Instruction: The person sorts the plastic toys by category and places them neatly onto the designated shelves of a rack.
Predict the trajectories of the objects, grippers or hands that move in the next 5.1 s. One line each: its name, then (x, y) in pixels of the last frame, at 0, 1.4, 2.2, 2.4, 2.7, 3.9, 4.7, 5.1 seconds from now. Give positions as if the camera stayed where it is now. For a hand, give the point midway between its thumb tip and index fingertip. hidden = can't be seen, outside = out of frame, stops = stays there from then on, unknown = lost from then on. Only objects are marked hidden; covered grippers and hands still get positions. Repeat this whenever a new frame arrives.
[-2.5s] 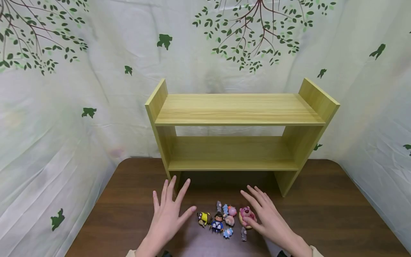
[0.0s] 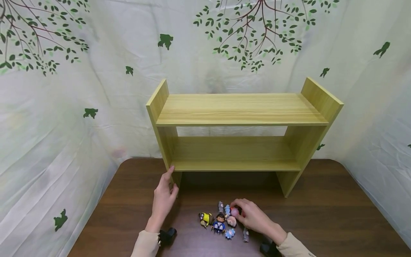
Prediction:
small round pink toy figure: (235, 212) (230, 201) (221, 193) (219, 190) (215, 185) (201, 170) (191, 162) (186, 159)
right hand: (226, 211) (222, 201) (213, 192) (211, 189) (207, 185) (193, 170) (182, 161) (177, 159)

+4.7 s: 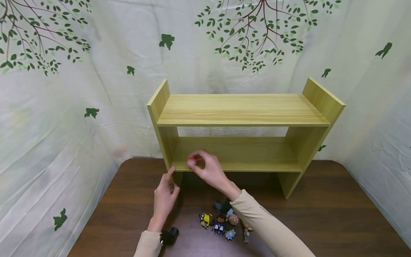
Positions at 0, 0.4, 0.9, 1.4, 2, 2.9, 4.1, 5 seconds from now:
small round pink toy figure: (191, 163) (186, 159) stops
right hand: (183, 162) (178, 159) (175, 158) (176, 158) (178, 158) (202, 167) (211, 200) (212, 218)

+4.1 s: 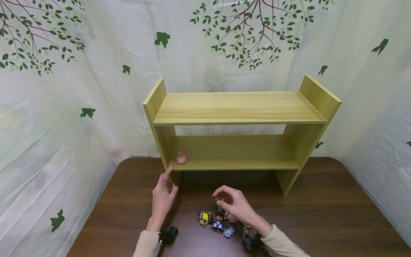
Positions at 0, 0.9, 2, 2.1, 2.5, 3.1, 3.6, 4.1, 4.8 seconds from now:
dark-haired figurine in blue outfit: (218, 223) (218, 223) (218, 221) (218, 221) (219, 213) (218, 204) (216, 197) (214, 191) (212, 181)
right hand: (209, 199) (210, 217) (210, 222) (210, 220) (211, 214) (211, 204) (209, 198) (206, 192) (204, 183)

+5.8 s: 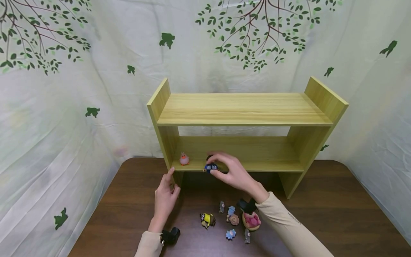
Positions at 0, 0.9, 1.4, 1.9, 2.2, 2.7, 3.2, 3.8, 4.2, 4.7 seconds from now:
dark-haired figurine in blue outfit: (211, 166) (206, 159) stops
right hand: (202, 168) (198, 159) (197, 159) (198, 157) (204, 156) (213, 159) (216, 168) (212, 182) (208, 193) (203, 208)

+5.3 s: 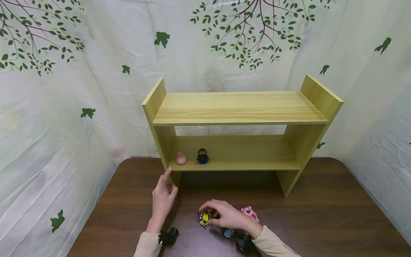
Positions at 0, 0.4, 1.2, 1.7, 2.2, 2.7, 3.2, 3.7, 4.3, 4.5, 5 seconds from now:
yellow minion toy: (205, 218) (205, 218) (205, 218) (207, 212) (211, 203) (215, 196) (220, 185) (224, 171) (226, 160) (227, 158) (226, 154)
right hand: (198, 216) (196, 218) (197, 217) (199, 212) (203, 202) (207, 196) (212, 185) (216, 172) (218, 159) (218, 157) (218, 153)

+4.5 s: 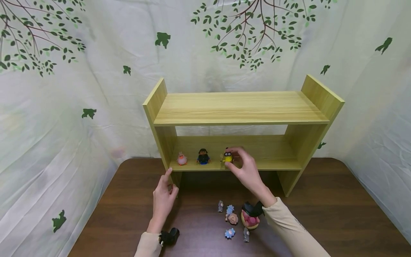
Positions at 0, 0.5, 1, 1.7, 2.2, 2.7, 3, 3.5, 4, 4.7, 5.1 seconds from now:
right hand: (219, 157) (219, 153) (218, 153) (218, 155) (218, 155) (221, 154) (227, 155) (236, 161) (240, 173) (238, 195) (238, 203)

